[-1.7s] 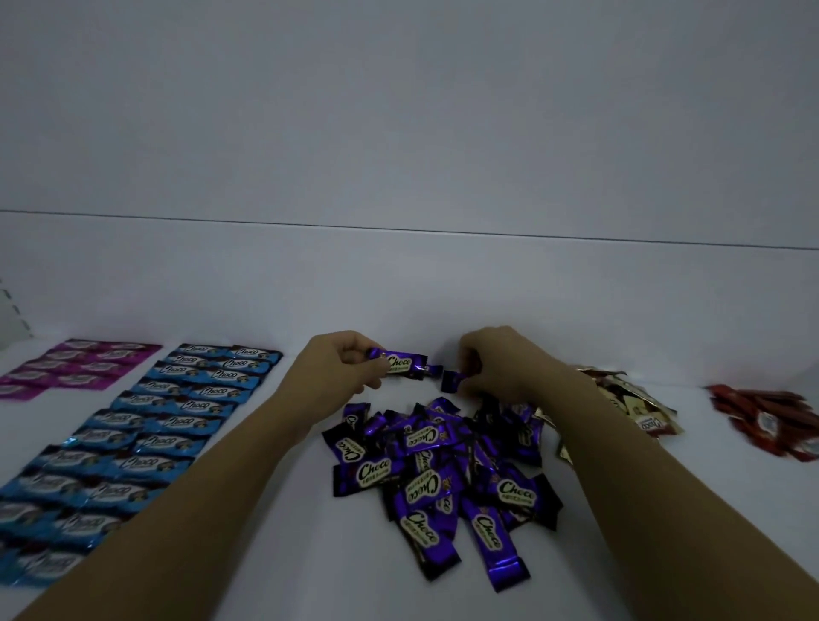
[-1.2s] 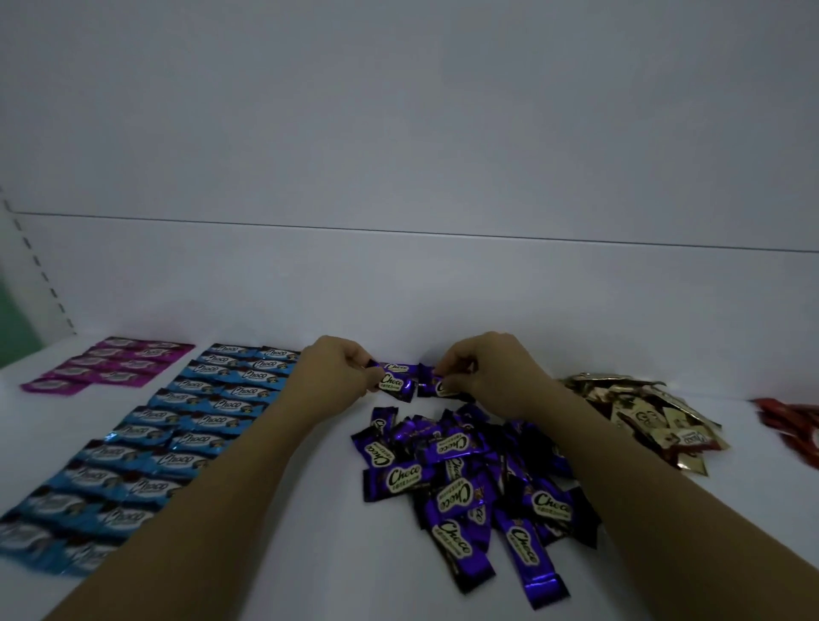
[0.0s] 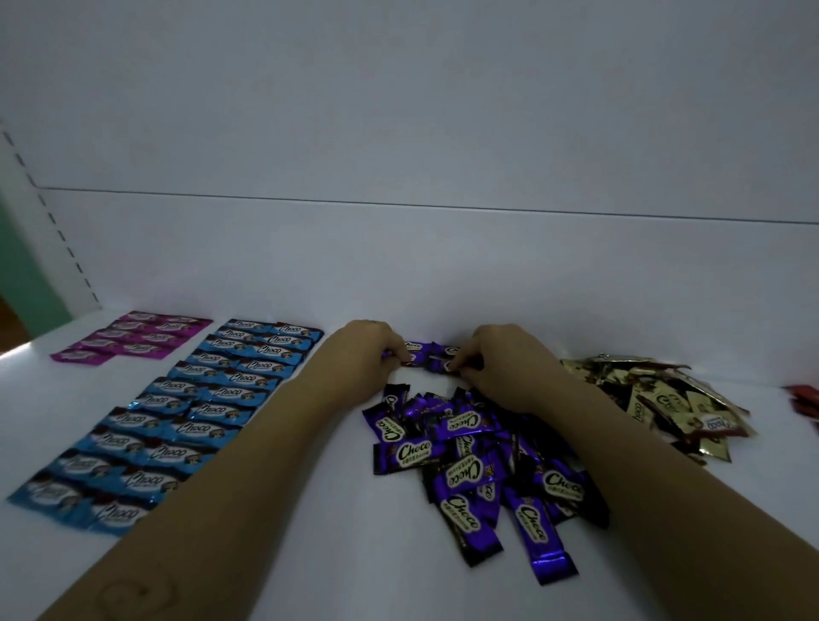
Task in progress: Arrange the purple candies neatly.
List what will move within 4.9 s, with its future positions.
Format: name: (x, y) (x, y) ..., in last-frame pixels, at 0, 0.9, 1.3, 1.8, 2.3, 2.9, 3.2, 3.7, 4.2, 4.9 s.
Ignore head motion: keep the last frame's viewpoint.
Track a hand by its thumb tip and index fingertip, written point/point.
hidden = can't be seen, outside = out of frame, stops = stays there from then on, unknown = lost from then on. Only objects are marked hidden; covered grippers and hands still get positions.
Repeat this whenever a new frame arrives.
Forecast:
purple Choco candy: hidden hidden (407, 404) (418, 369) (424, 349) (397, 348) (409, 332) (398, 353) (370, 342) (402, 387)
purple Choco candy: hidden hidden hidden (459, 396) (457, 347) (463, 328) (469, 325) (454, 355) (442, 373) (460, 394)
left hand: (397, 353)/(411, 353) (401, 360)/(418, 346) (422, 416)/(427, 393) (409, 346)/(405, 352) (407, 338)/(415, 326) (403, 337)/(411, 320) (409, 339)/(412, 338) (388, 345)/(390, 334) (369, 329)/(374, 312) (416, 385)/(426, 371)
right hand: (460, 360)/(446, 363) (464, 351)/(455, 345) (443, 392)/(447, 371) (465, 392)/(469, 388) (467, 353)/(457, 353) (471, 335)/(468, 346) (477, 325)/(470, 334) (475, 352)/(483, 341) (454, 365)/(454, 359) (473, 389)/(472, 381)

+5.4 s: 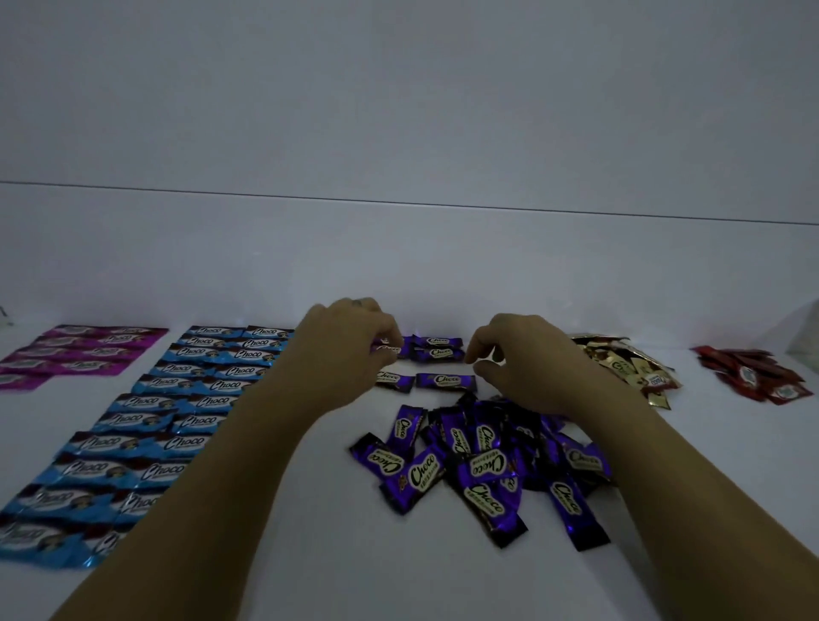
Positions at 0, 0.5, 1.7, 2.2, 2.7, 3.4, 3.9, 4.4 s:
purple Choco candy: (404, 429) (404, 429) (404, 398) (407, 350) (404, 334) (380, 374) (372, 358) (389, 381)
purple Choco candy: hidden (434, 434) (450, 405) (455, 359) (451, 336) (449, 363) (443, 379) (442, 384)
left hand: (399, 348)/(402, 337) (390, 365)/(399, 364) (421, 407)/(413, 377) (410, 342)/(408, 344) (405, 333)/(407, 294) (375, 351)/(374, 348) (375, 339)/(371, 327) (401, 365)/(410, 331)
right hand: (471, 357)/(464, 353) (449, 374)/(438, 371) (447, 387)/(458, 380) (465, 345)/(464, 349) (472, 324)/(468, 330) (468, 352)/(465, 352) (456, 365)/(455, 365) (439, 380)/(437, 373)

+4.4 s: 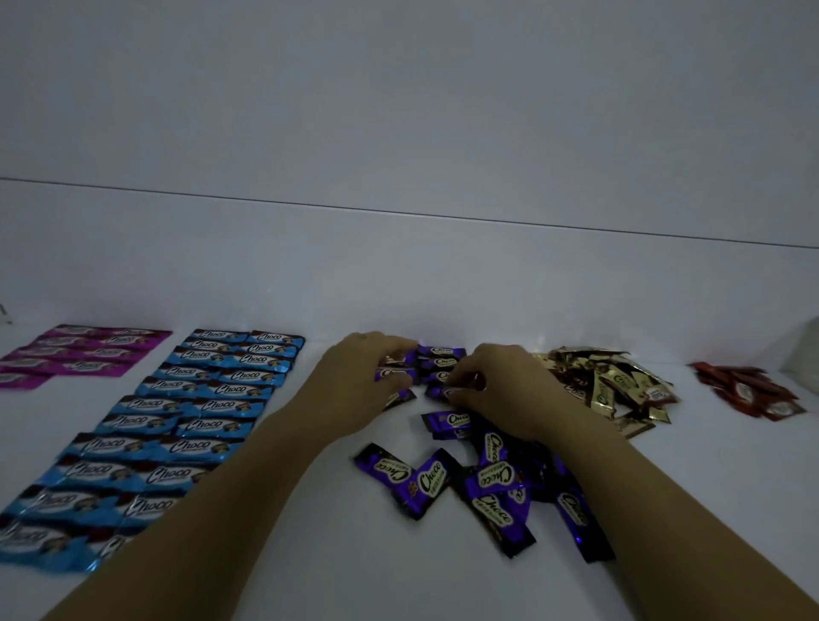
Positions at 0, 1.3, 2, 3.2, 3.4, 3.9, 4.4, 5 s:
purple Choco candy: (452, 423) (452, 423) (452, 423) (452, 423) (452, 423) (452, 423) (442, 439) (424, 390)
purple Choco candy: hidden hidden hidden hidden (452, 423) (452, 423) (464, 420) (456, 372)
left hand: (408, 372)/(418, 339) (408, 381)/(408, 358) (417, 380)/(410, 353) (399, 379)/(410, 368) (398, 382)/(410, 366) (409, 395)/(422, 373) (459, 447)/(451, 407) (428, 389)/(429, 387)
right hand: (446, 388)/(443, 382) (446, 378)/(437, 365) (437, 378)/(430, 363) (454, 390)/(437, 378) (456, 390)/(440, 376) (464, 400)/(450, 383) (453, 434)/(441, 409) (459, 377)/(457, 371)

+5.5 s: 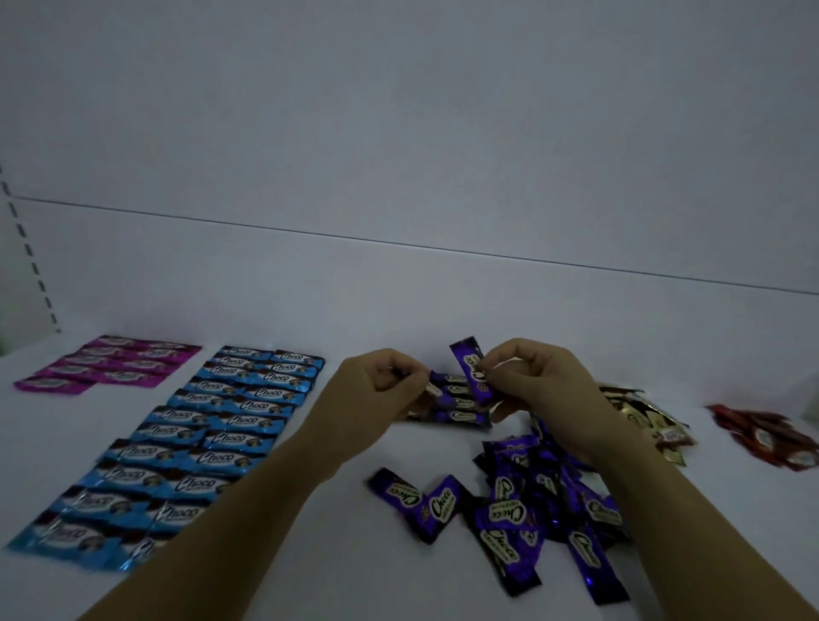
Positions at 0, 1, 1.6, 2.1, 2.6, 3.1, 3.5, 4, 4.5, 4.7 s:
purple Choco candy: (429, 388) (412, 405) (414, 426) (404, 436) (415, 436) stops
purple Choco candy: (473, 370) (472, 389) (465, 421) (451, 440) (453, 438) (458, 436) stops
purple Choco candy: (399, 492) (399, 492) (399, 492) (399, 492) (399, 492) (399, 492) (399, 492) (404, 480) (404, 366) (409, 373)
purple Choco candy: (442, 506) (442, 506) (442, 506) (442, 506) (442, 506) (442, 506) (442, 506) (440, 467) (453, 390) (461, 381)
left hand: (422, 375)/(431, 379) (411, 397)/(424, 365) (403, 400)/(400, 398) (408, 427)/(418, 415) (411, 426)/(425, 419) (406, 428)/(420, 419) (405, 489)/(432, 459) (415, 493)/(413, 465) (410, 366)/(398, 351) (412, 370)/(402, 359)
right hand: (490, 372)/(480, 373) (471, 395)/(466, 361) (466, 418)/(473, 410) (450, 438)/(445, 430) (458, 440)/(452, 434) (464, 426)/(462, 427) (440, 501)/(429, 477) (442, 473)/(441, 457) (448, 388)/(443, 362) (467, 378)/(470, 373)

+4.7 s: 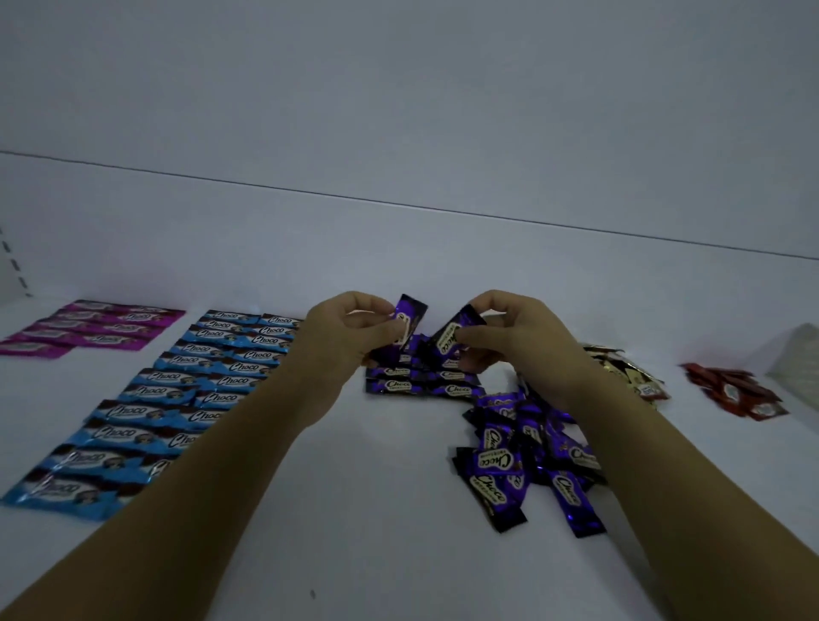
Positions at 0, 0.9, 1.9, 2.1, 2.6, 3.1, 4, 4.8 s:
purple Choco candy: (401, 328) (396, 409) (408, 410) (406, 408) (402, 404) (408, 401) hidden hidden
purple Choco candy: (452, 335) (477, 366) (488, 412) (476, 407) (464, 406) (451, 404) hidden (478, 409)
purple Choco candy: hidden hidden hidden hidden hidden (502, 470) (501, 457) (454, 406)
purple Choco candy: hidden hidden hidden hidden hidden hidden (540, 437) (528, 398)
purple Choco candy: (494, 460) (494, 460) (494, 460) (500, 492) stops
pile of purple Choco candies: (529, 453) (529, 453) (529, 453) (543, 484) (557, 488) stops
left hand: (404, 325)/(393, 315) (401, 367)/(409, 366) (413, 411)/(420, 408) (413, 416)/(422, 406) (404, 406)/(411, 395) (407, 403)/(418, 399) (539, 487)/(519, 436) (473, 383)/(476, 390)
right hand: (458, 333)/(461, 327) (488, 353)/(477, 343) (482, 404)/(472, 403) (474, 406)/(465, 404) (460, 400)/(457, 378) (455, 404)/(444, 396) (531, 455)/(503, 414) (534, 402)/(527, 395)

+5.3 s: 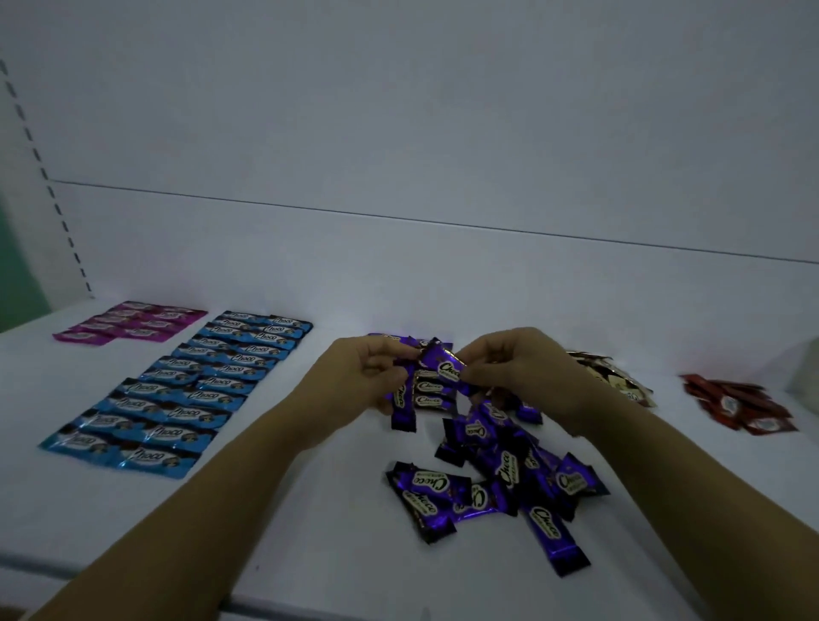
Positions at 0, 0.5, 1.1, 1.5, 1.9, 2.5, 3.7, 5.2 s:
purple Choco candy: (403, 396) (405, 358) (406, 354) (394, 378) (375, 411) (371, 414) (374, 408) hidden
purple Choco candy: (447, 368) (446, 353) (464, 359) (459, 374) (426, 411) (421, 422) (422, 415) (428, 423)
purple Choco candy: (431, 481) (431, 481) (431, 481) (431, 481) (431, 481) (431, 481) (431, 481) (426, 460)
left hand: (402, 373)/(418, 359) (401, 351)/(414, 354) (402, 366)/(403, 346) (394, 379)/(386, 370) (375, 402)/(380, 402) (372, 417)/(386, 408) (381, 404)/(391, 393) (421, 466)/(417, 444)
right hand: (467, 375)/(457, 371) (463, 355)/(464, 360) (469, 362)/(461, 329) (453, 376)/(459, 356) (421, 406)/(433, 400) (414, 417)/(419, 398) (411, 405)/(404, 392) (461, 392)/(465, 387)

